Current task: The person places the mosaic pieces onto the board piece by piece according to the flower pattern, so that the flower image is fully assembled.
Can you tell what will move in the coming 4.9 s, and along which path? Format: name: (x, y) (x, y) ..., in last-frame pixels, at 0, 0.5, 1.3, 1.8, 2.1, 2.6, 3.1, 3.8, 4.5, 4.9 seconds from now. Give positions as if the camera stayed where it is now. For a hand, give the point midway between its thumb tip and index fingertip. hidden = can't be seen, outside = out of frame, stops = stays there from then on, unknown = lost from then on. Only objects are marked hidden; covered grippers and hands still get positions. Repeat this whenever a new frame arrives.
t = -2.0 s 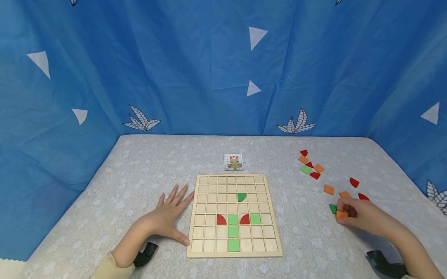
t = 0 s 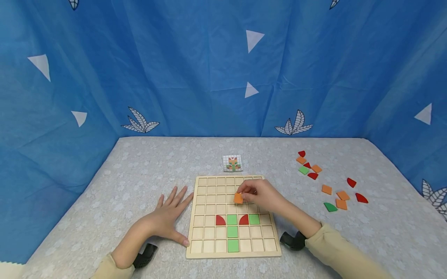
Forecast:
orange square tile: (238, 198) (233, 204) (232, 209) stops
dark green quarter-circle tile: hidden hidden hidden (240, 198) (240, 198) (240, 198) (240, 199) (241, 208) stops
right hand: (239, 198) (234, 202) (235, 201) (239, 200) (240, 201) (240, 200) (241, 200) (242, 207) (254, 200) (308, 199)

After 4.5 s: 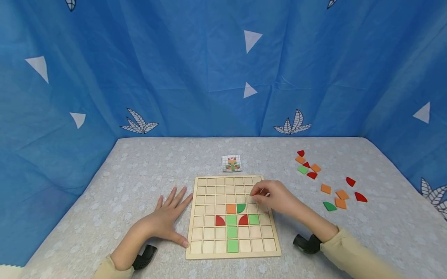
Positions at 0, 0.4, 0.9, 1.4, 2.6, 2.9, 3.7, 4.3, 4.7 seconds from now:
dark green quarter-circle tile: (330, 206) (330, 206) (330, 206) (328, 206) (315, 198) (301, 194) (259, 192) (240, 195) (229, 201)
right hand: (254, 200) (307, 198) (332, 207) (329, 211) (315, 202) (300, 196) (258, 190) (237, 193) (225, 199)

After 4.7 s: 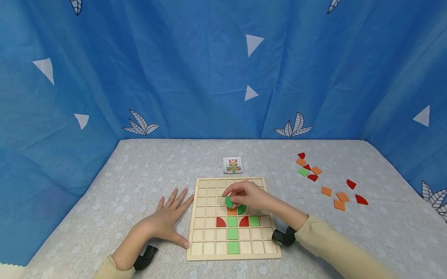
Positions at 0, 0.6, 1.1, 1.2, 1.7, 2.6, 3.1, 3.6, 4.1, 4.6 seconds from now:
dark green quarter-circle tile: (230, 202) (221, 210) stops
right hand: (226, 200) (216, 208) (216, 207) (215, 208) (216, 209) (216, 211) (218, 209) (246, 195) (312, 183) (346, 184)

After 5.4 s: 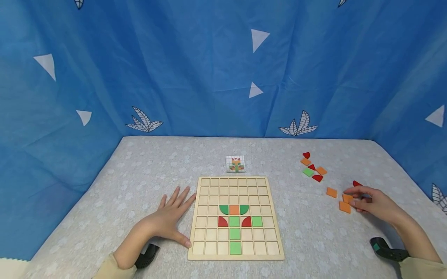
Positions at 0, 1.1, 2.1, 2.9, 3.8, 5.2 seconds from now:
orange square tile: (348, 199) (348, 198) (320, 187) (255, 201) (223, 230) (223, 234)
right hand: (349, 200) (353, 198) (325, 185) (259, 201) (223, 230) (222, 233)

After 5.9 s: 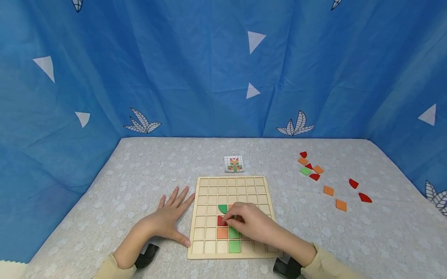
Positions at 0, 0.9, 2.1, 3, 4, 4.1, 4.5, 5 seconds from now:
orange square tile: (341, 205) hidden (334, 202) (278, 204) (246, 229) (245, 230) (244, 233) (245, 234)
right hand: (224, 224) (316, 197) (336, 203) (281, 203) (245, 229) (245, 230) (244, 232) (241, 233)

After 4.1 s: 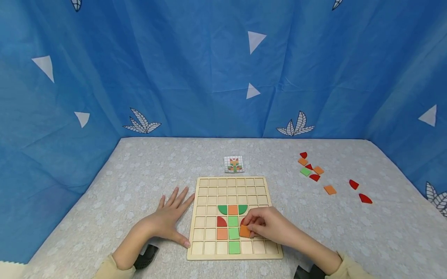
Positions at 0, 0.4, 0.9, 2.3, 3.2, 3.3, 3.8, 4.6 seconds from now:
red quarter-circle tile: (365, 199) (365, 199) (365, 199) (365, 199) (365, 199) (364, 198) (359, 196) (354, 197)
right hand: (245, 231) (243, 232) (241, 234) (300, 193) (371, 195) (371, 197) (367, 199) (359, 199)

